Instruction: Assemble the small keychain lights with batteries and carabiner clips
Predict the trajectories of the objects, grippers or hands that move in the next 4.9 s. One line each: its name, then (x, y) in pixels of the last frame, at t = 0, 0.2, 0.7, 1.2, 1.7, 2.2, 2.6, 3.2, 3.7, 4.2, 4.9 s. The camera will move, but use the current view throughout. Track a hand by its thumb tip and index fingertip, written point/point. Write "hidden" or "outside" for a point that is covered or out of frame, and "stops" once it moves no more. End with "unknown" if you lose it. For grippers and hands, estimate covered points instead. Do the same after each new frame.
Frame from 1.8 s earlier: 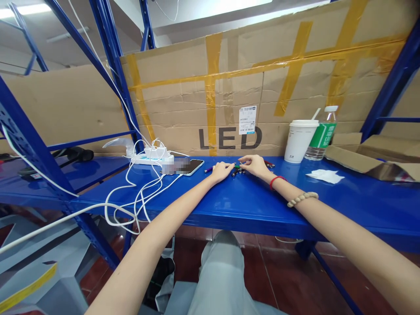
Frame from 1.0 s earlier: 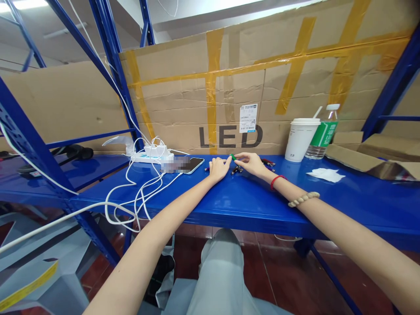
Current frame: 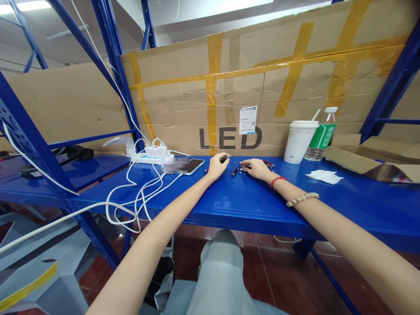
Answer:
green keychain flashlight: (224, 159) (228, 163) (230, 164) (230, 165) (227, 162) (230, 164) stops
left hand: (229, 159)/(232, 157) (235, 164)/(235, 162) (237, 167)/(235, 165) (235, 166)/(235, 165) (233, 165)/(232, 164) (235, 167)/(235, 165) (236, 167)/(235, 165) (237, 166)/(236, 165) (233, 165)/(235, 165) (234, 166)/(236, 165) (236, 163)/(237, 163)
right hand: (244, 167)/(239, 164) (243, 166)/(239, 162) (236, 161)/(236, 151) (234, 164)/(232, 153) (238, 172)/(242, 171) (240, 171)/(240, 171) (241, 169)/(242, 169) (236, 160)/(236, 162) (246, 169)/(246, 170) (241, 170)/(243, 171) (235, 160)/(235, 163)

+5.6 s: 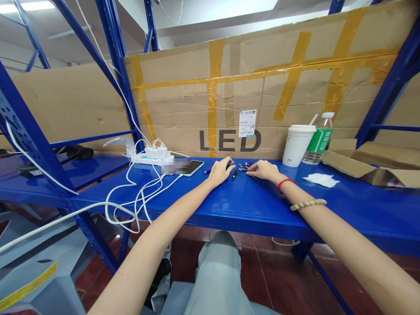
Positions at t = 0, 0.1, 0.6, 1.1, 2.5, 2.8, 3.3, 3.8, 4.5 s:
right hand: (247, 173)/(248, 172) (247, 173)/(248, 173) (241, 171)/(239, 171) (239, 161)/(241, 161) (237, 164)/(235, 163) (238, 162)/(236, 163) (237, 164)/(239, 169) (239, 166)/(239, 165) (237, 169)/(242, 171)

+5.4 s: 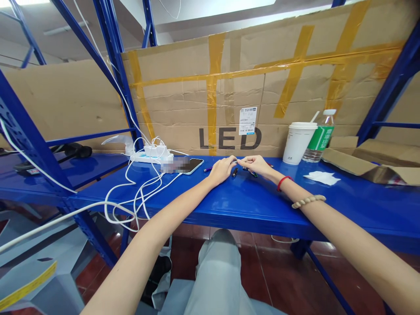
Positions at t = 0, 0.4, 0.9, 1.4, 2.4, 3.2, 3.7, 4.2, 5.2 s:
left hand: (236, 163)/(237, 162) (235, 161)/(237, 161) (236, 163)/(240, 162) (239, 166)/(240, 171) (239, 166)/(242, 164) (236, 163)/(238, 162) (236, 164)/(235, 163) (234, 160)/(236, 160) (234, 159)/(239, 163)
right hand: (237, 162)/(238, 166) (238, 162)/(237, 159) (238, 165)/(238, 164) (240, 168)/(243, 168) (239, 165)/(246, 168) (237, 163)/(241, 167) (236, 164)/(237, 166) (235, 158)/(235, 158) (236, 158)/(232, 162)

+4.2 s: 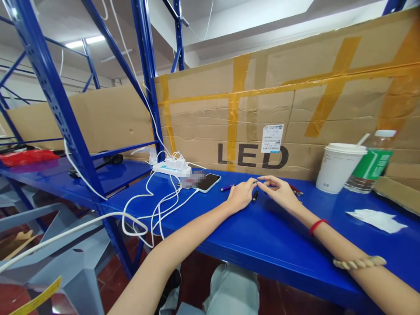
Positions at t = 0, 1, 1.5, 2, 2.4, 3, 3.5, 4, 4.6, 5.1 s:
green keychain flashlight: (255, 183) (250, 187) (258, 187) (260, 192) (257, 190) (258, 191) (259, 194) (259, 192) (255, 189) (259, 192)
silver flashlight end cap: hidden (258, 182) (264, 183) (264, 186) (264, 186) (263, 186) (265, 191) (263, 188) (261, 188) (265, 189)
left hand: (255, 184)/(258, 183) (256, 183)/(261, 187) (260, 186)/(263, 195) (259, 190)/(261, 198) (257, 189)/(262, 193) (258, 189)/(263, 195) (261, 195)/(263, 197) (259, 192)/(260, 194) (259, 189)/(262, 192) (263, 192)/(266, 196)
right hand: (257, 183)/(256, 181) (258, 182)/(252, 185) (264, 182)/(267, 190) (263, 186)/(273, 194) (260, 184)/(268, 195) (263, 186)/(266, 191) (262, 190)/(274, 195) (261, 188)/(272, 194) (262, 188)/(263, 188) (268, 188)/(267, 195)

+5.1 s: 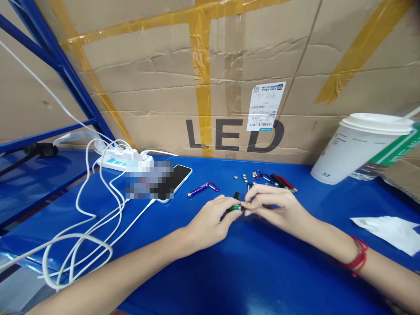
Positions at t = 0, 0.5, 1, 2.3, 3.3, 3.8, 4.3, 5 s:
green keychain flashlight: (234, 208) (237, 213) (235, 209) (225, 200) (227, 201) (225, 198) stops
green carabiner clip: hidden hidden hidden (259, 206) (259, 206) (259, 206) (259, 206) (251, 203)
silver flashlight end cap: (243, 208) hidden hidden (234, 197) (236, 196) (233, 194) (230, 193) (227, 192)
silver button battery: hidden hidden hidden hidden hidden (223, 158) (238, 161) hidden
left hand: (240, 210)/(245, 213) (239, 215)/(244, 212) (234, 210)/(239, 204) (233, 202)/(238, 198) (234, 200)/(237, 199) (230, 200)/(234, 198) (229, 199)/(232, 197) (229, 197)/(231, 196)
right hand: (246, 209)/(244, 217) (239, 212)/(257, 221) (237, 208)/(250, 217) (250, 191)/(250, 173) (246, 183)/(243, 176) (224, 158)/(234, 155) (239, 161)/(242, 164) (265, 206)/(258, 210)

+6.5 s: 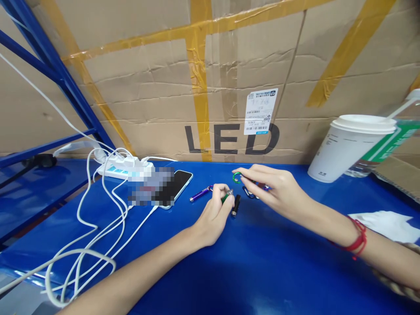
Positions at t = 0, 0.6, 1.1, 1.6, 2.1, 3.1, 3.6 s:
green keychain flashlight: (226, 198) (227, 200) (222, 198) (217, 197) (210, 192) (196, 203) (196, 203)
green carabiner clip: (238, 178) (232, 185) (233, 185) (227, 194) (216, 191) hidden hidden
silver flashlight end cap: (230, 192) (233, 193) (229, 191) (221, 194) hidden hidden hidden
blue-purple keychain flashlight: hidden hidden hidden hidden (288, 203) (222, 197) (223, 195)
left hand: (231, 193)/(232, 196) (235, 197)/(235, 194) (232, 193)/(230, 186) (220, 196)/(221, 195) (210, 193)/(210, 188) (232, 191)/(235, 188) (231, 193)/(228, 189)
right hand: (245, 183)/(231, 175) (242, 188)/(227, 182) (238, 188)/(226, 180) (247, 186)/(237, 183) (283, 192)/(288, 194) (244, 182)/(239, 181) (238, 183)/(239, 183)

